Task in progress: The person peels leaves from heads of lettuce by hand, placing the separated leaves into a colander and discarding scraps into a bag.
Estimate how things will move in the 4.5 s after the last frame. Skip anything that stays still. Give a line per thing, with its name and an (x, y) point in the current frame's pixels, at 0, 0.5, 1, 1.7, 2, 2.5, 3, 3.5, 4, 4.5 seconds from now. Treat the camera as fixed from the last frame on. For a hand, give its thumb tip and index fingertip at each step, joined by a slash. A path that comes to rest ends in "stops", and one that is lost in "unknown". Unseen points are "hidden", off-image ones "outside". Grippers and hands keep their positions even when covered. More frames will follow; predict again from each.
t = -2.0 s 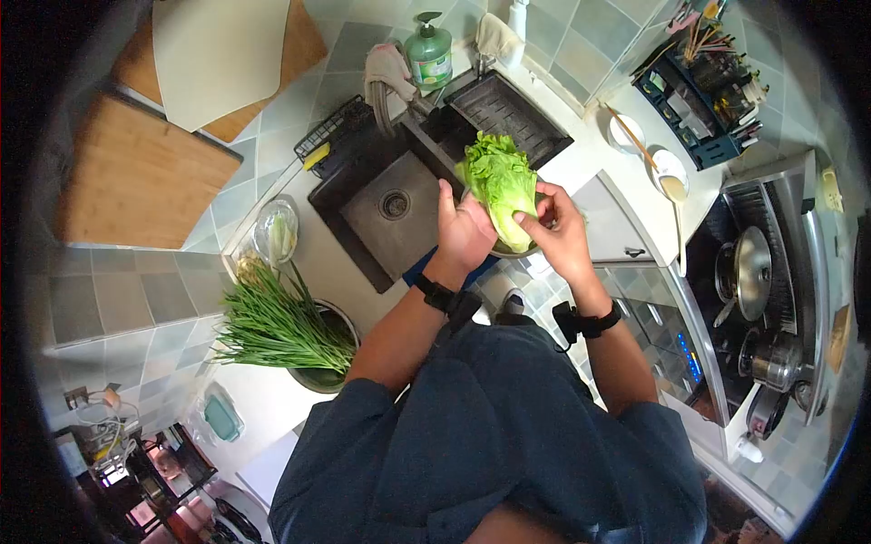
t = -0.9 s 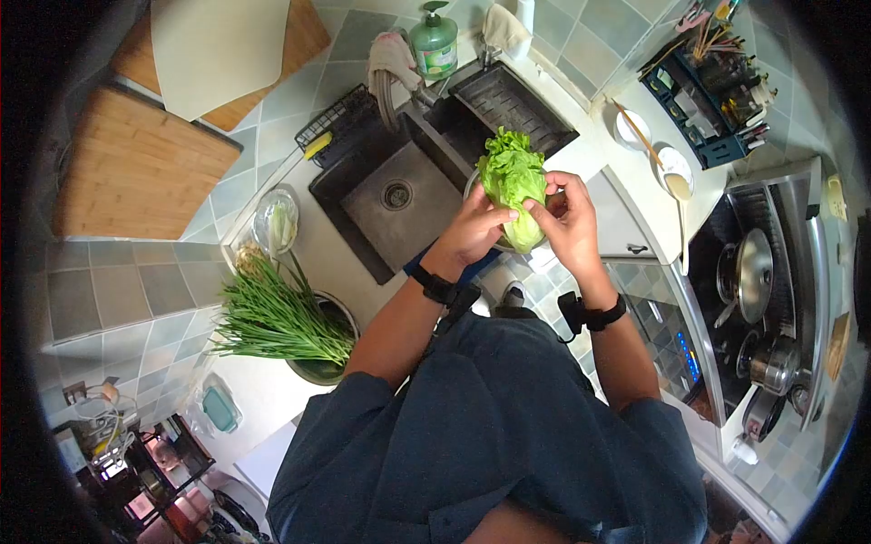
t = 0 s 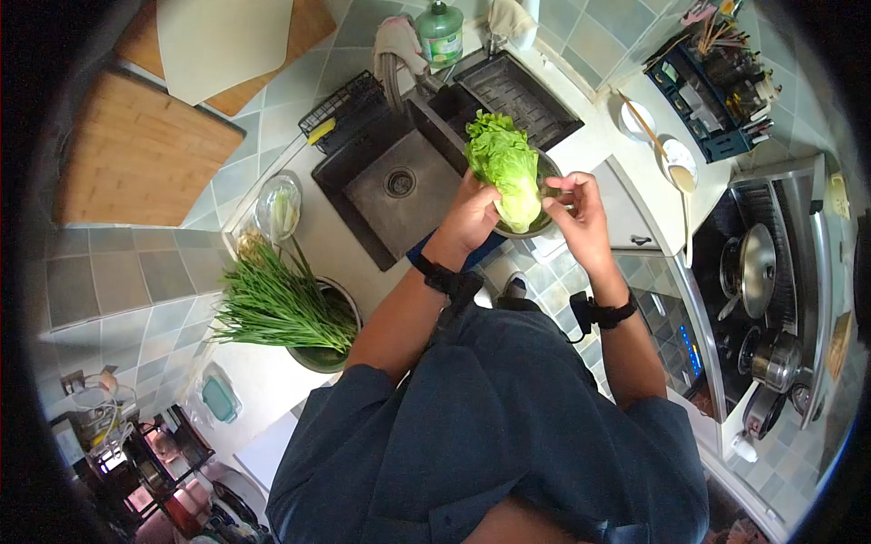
head of green lettuce: (508, 173) (516, 176) (503, 170) (469, 172) (484, 177) (501, 179) (507, 183) (504, 184) (501, 187) (502, 190)
green lettuce leaf: hidden hidden (547, 176) (557, 180) (524, 197) hidden hidden hidden hidden hidden
left hand: (505, 190)/(504, 149) (516, 200)/(513, 156) (509, 193)/(503, 153) (463, 183)/(485, 152) (482, 194)/(498, 160) (500, 192)/(502, 162) (505, 187)/(518, 173) (507, 186)/(510, 164) (494, 181)/(519, 171) (489, 181)/(520, 180)
right hand: (547, 201)/(563, 176) (535, 206)/(542, 187) (548, 198)/(554, 200) (563, 194)/(563, 194) (537, 192)/(540, 180) (523, 188)/(525, 180) (540, 189)/(541, 185) (538, 198)/(540, 182) (529, 196)/(537, 171) (543, 184)/(527, 183)

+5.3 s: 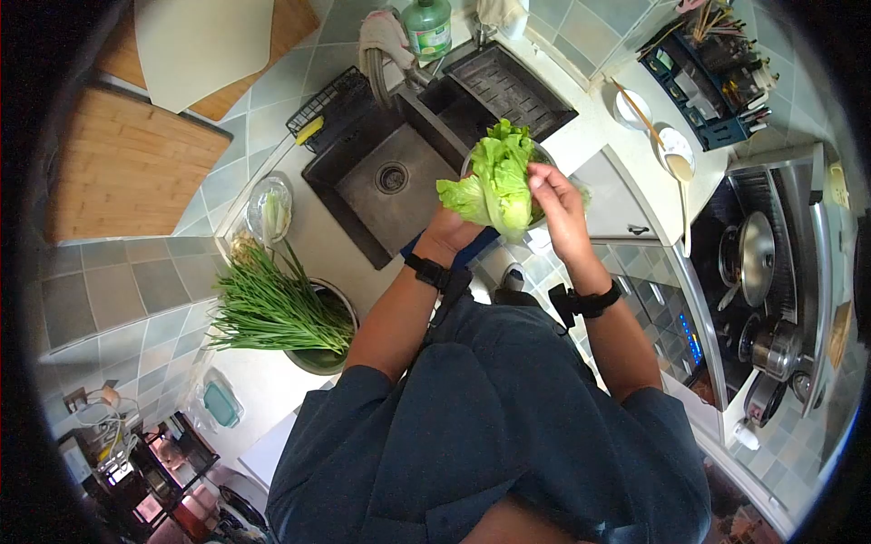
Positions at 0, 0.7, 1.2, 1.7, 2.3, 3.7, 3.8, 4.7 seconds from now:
head of green lettuce: (499, 182) (501, 191) (508, 192) (511, 188) (521, 187) (543, 179) (544, 177) (532, 155)
left hand: (476, 173)/(506, 164) (466, 169)/(510, 167) (495, 207)/(509, 178) (500, 208)/(503, 173) (514, 202)/(516, 177) (522, 180)/(531, 173) (522, 179)/(530, 170) (519, 165)/(524, 144)
right hand: (529, 181)/(526, 171) (521, 189)/(531, 182) (536, 182)/(543, 171) (551, 182)/(549, 178) (621, 161)/(620, 155) (557, 196)/(564, 174) (552, 196)/(559, 175) (566, 157)/(556, 156)

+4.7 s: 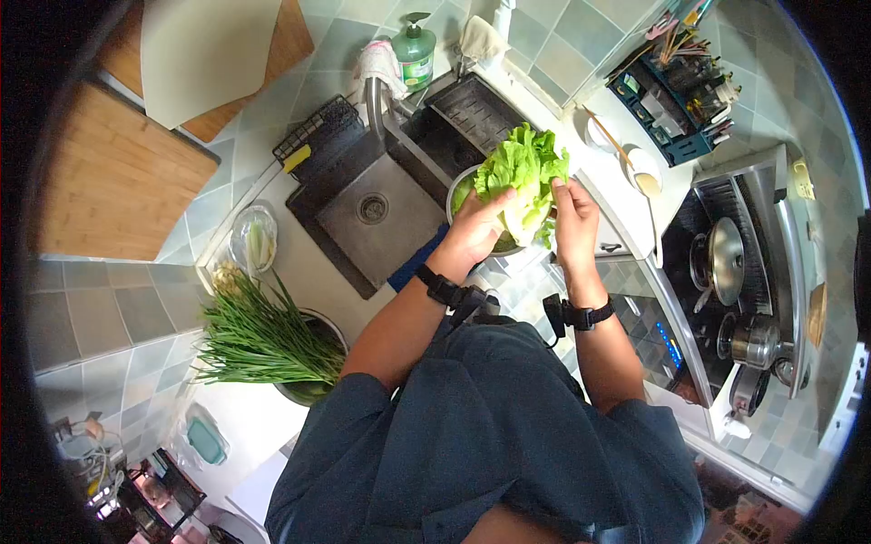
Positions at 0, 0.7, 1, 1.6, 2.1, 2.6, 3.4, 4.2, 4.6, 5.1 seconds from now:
head of green lettuce: (523, 182) (523, 188) (522, 190) (507, 192) (479, 191) (462, 187) (477, 200) (493, 200) (489, 198) (498, 193)
green lettuce leaf: hidden hidden hidden hidden (563, 192) (581, 206) (533, 190) stops
left hand: (512, 192)/(515, 173) (511, 199)/(516, 176) (510, 204)/(515, 176) (487, 187)/(504, 177) (466, 179)/(487, 174) (452, 177)/(462, 171) (445, 180)/(496, 176) (469, 196)/(500, 190) (471, 191)/(509, 180) (478, 195)/(498, 185)
right hand: (554, 183)/(543, 182) (542, 189)/(536, 179) (545, 187)/(539, 183) (539, 203)/(540, 189) (544, 210)/(554, 199) (558, 216)/(571, 204) (499, 218)/(499, 207) (539, 203)/(550, 201) (551, 204)/(514, 204) (514, 223)/(522, 197)

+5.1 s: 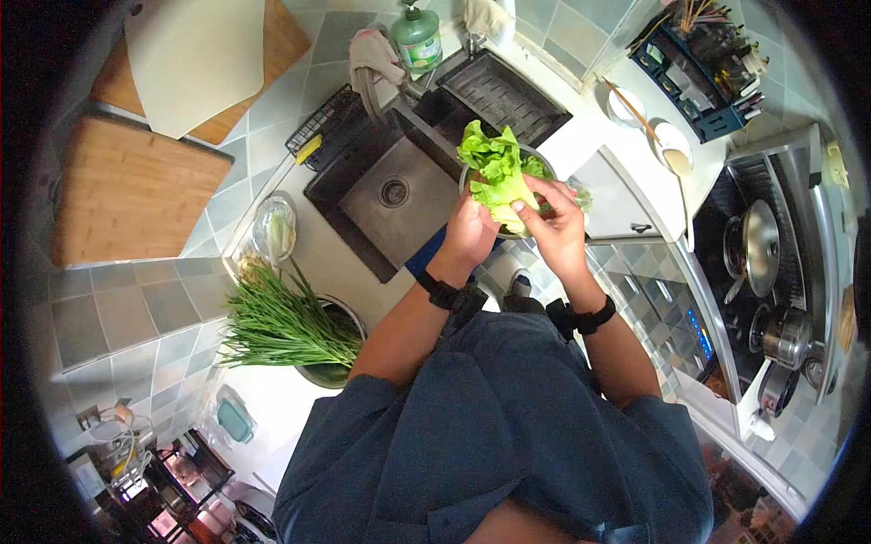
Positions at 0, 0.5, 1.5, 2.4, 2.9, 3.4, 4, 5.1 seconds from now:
head of green lettuce: (499, 175) (501, 183) (475, 186) (510, 182) (508, 180) (508, 180) (511, 197) (508, 189)
left hand: (479, 178)/(502, 166) (503, 201)/(513, 173) (473, 189)/(490, 173) (488, 190)/(505, 171) (513, 199)/(504, 165) (511, 200)/(505, 165) (502, 205)/(512, 180) (511, 199)/(499, 167)
right hand: (516, 207)/(525, 178) (523, 206)/(528, 181) (540, 194)/(545, 183) (517, 192)/(513, 181) (519, 196)/(516, 181) (526, 191)/(522, 178) (529, 188)/(530, 180) (533, 191)/(537, 177)

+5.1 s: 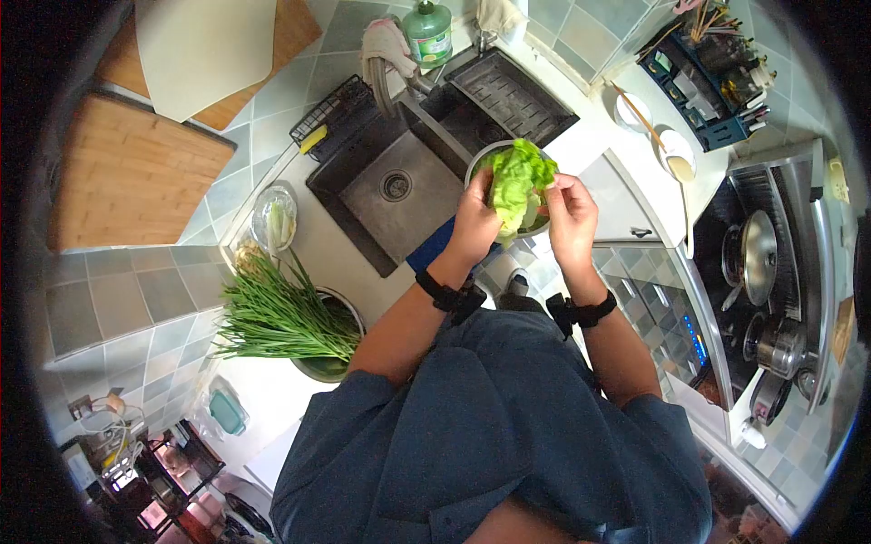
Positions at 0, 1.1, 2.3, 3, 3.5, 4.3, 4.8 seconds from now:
head of green lettuce: (517, 188) (485, 186) (500, 192) (493, 192) (489, 191) (502, 190) (497, 181)
left hand: (521, 197)/(510, 165) (495, 187)/(491, 166) (493, 190)/(499, 168) (482, 183)/(495, 169) (471, 178)/(499, 172) (483, 169)/(508, 166) (487, 170)/(501, 162)
right hand: (542, 191)/(547, 177) (560, 191)/(551, 178) (529, 210)/(527, 194) (514, 226)/(513, 196) (506, 229)/(516, 192) (520, 219)/(528, 200) (520, 219)/(525, 199)

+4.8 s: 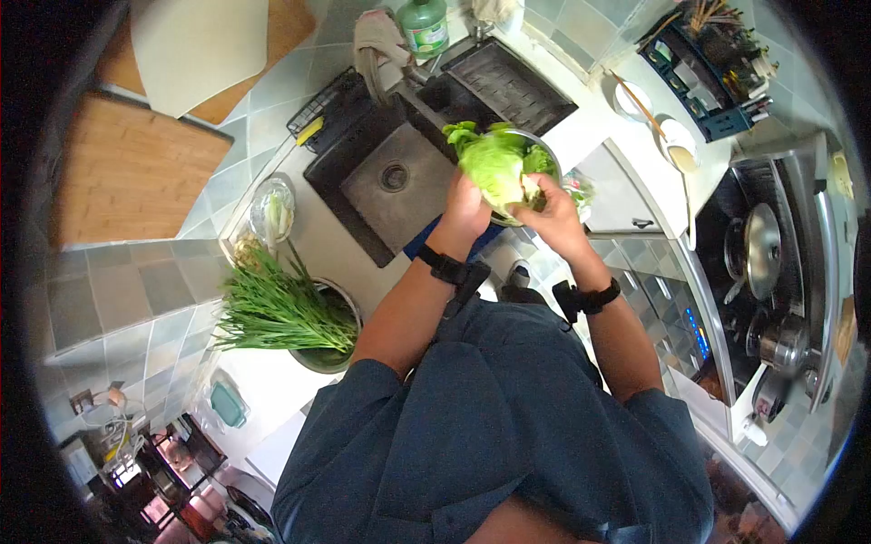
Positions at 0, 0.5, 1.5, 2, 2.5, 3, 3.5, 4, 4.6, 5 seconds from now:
head of green lettuce: (490, 169) (503, 172) (472, 176) (450, 178) (484, 168) (508, 159) (515, 158) (518, 162) stops
green lettuce leaf: hidden hidden (577, 155) (512, 167) (528, 159) hidden hidden hidden hidden hidden
left hand: (480, 157)/(495, 149) (479, 155)/(506, 150) (453, 159)/(472, 154) (428, 164)/(451, 155) (468, 165)/(495, 156) (490, 165)/(507, 149) (504, 173)/(504, 156) (497, 170)/(508, 164) stops
right hand: (514, 206)/(519, 186) (518, 209)/(525, 195) (548, 180)/(551, 162) (516, 193)/(536, 176) (497, 205)/(507, 172) (526, 192)/(524, 157) (530, 162)/(534, 154) (537, 164)/(535, 160) (534, 159)/(537, 150) (540, 164)/(543, 156)

